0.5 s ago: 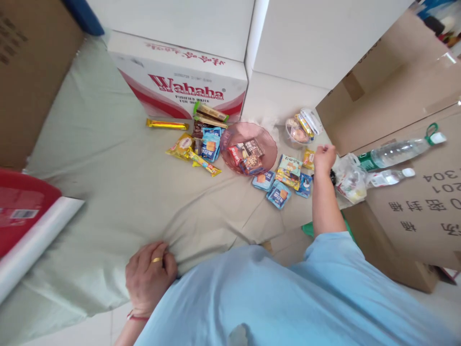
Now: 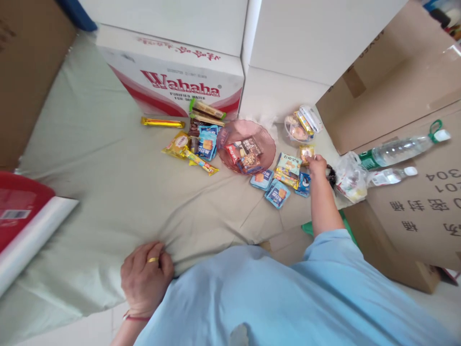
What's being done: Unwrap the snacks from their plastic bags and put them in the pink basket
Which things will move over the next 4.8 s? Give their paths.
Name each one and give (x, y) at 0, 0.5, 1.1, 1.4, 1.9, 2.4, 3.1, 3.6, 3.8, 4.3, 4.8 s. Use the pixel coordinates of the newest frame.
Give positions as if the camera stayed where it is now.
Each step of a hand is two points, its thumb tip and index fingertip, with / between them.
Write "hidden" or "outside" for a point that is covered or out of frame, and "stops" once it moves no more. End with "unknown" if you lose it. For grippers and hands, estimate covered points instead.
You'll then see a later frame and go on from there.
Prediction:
yellow cake packet: (292, 143) (268, 128) (233, 138) (240, 136) stops
pale green snack packet: (289, 163) (289, 163) (289, 163) (289, 163) (288, 163) (295, 143) (253, 148) (260, 150) stops
yellow snack bar packets: (287, 177) (287, 177) (287, 177) (287, 177) (287, 177) (287, 177) (287, 177) (287, 177) (287, 177) (285, 178) (288, 154)

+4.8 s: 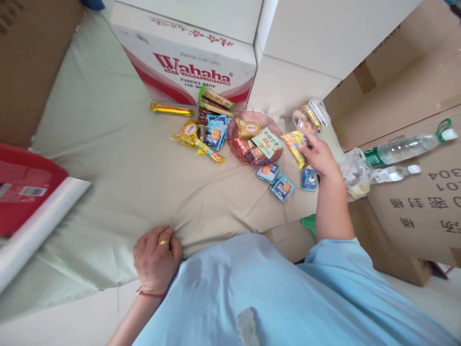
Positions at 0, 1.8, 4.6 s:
yellow snack bar packets: (295, 147) (245, 148) (245, 148)
dark blue snack packet: (309, 180) hidden (262, 142)

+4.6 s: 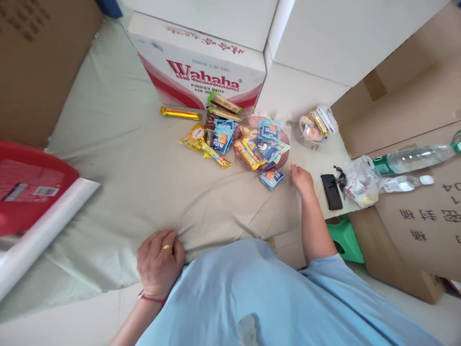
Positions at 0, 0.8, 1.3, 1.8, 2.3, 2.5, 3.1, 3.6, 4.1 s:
light blue cracker packet: (269, 130) (269, 130) (269, 130) (269, 130) (276, 121) (286, 116) (274, 154) (266, 131) (267, 131)
light blue cracker packet: (272, 178) (305, 159) (243, 134) stops
left hand: (176, 240)/(179, 232) (175, 239)/(178, 232) (176, 239)/(180, 232) (180, 226)/(185, 222) (270, 160)/(270, 164) (270, 136)/(281, 152) (279, 141)/(277, 142) (260, 157)/(254, 145) (218, 168)/(212, 168)
right hand: (290, 161)/(289, 169) (310, 158)/(312, 156) (246, 123)/(243, 123) (274, 122)/(278, 131) (274, 120)/(281, 124) (287, 116)/(287, 121) (275, 152)/(273, 151) (269, 122)/(268, 119) (298, 127)/(296, 125)

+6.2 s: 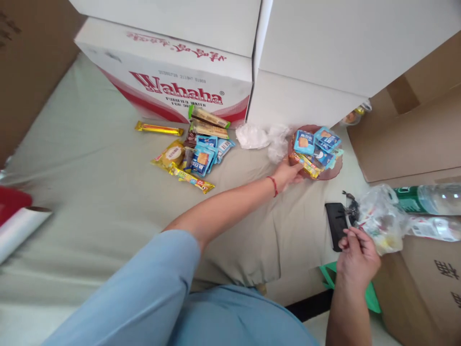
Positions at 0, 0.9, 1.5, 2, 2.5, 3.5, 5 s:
clear plastic wrap sheet: (278, 144) (242, 195) (213, 255) (207, 240) (216, 230) (220, 238) (188, 241)
left hand: (304, 165)/(299, 163) (195, 256)/(196, 235) (201, 239)/(206, 245) (188, 221)/(194, 227) (180, 210)/(186, 213) (185, 208)/(182, 214) (136, 250)/(134, 254)
right hand: (347, 230)/(350, 229) (250, 192)/(259, 195) (216, 248)/(230, 231) (240, 238)/(244, 233) (248, 241)/(254, 236) (254, 231)/(257, 219) (239, 233)/(242, 229)

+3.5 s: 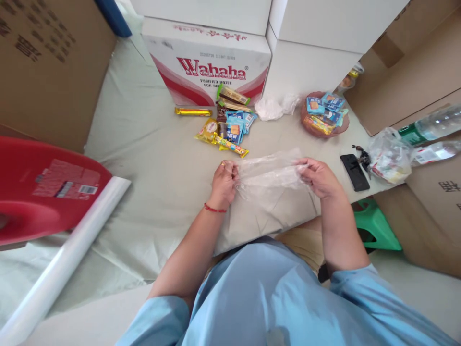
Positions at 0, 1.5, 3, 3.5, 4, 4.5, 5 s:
clear plastic wrap sheet: (269, 177) (245, 183) (273, 183) (269, 192) (264, 190) (270, 195) (261, 190)
left hand: (237, 158)/(232, 168) (207, 194)/(205, 200) (235, 195)/(230, 204) (231, 191)/(230, 190) (212, 193)/(214, 190) (242, 183)/(246, 179) (243, 185)/(244, 171)
right hand: (295, 166)/(292, 163) (280, 175)/(281, 175) (247, 211)/(248, 207) (232, 239)/(222, 235) (232, 223)/(227, 223) (222, 232)/(215, 229) (264, 165)/(263, 169)

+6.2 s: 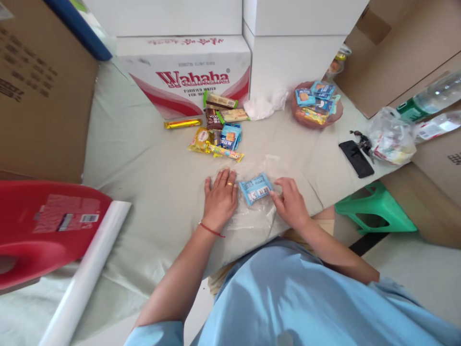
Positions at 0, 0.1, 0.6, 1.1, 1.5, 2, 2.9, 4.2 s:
clear plastic wrap sheet: (256, 208) (256, 208) (256, 208) (256, 208) (256, 204) (253, 187) (257, 180) (251, 187)
light blue cracker packet: (256, 189) (255, 187) (260, 183) (253, 190) (253, 190) (253, 190) (255, 184) (244, 186)
left hand: (235, 185)/(236, 172) (235, 185)/(237, 172) (234, 186)/(235, 171) (223, 198)/(232, 192) (215, 223)/(224, 204) (215, 194)/(218, 198) (248, 190)/(256, 180) (240, 200)/(245, 202)
right hand: (270, 189)/(271, 184) (268, 192)/(265, 180) (261, 193)/(253, 175) (273, 226)/(266, 210) (284, 215)/(276, 217) (276, 174)/(275, 179) (268, 150)/(267, 148) (251, 193)/(242, 197)

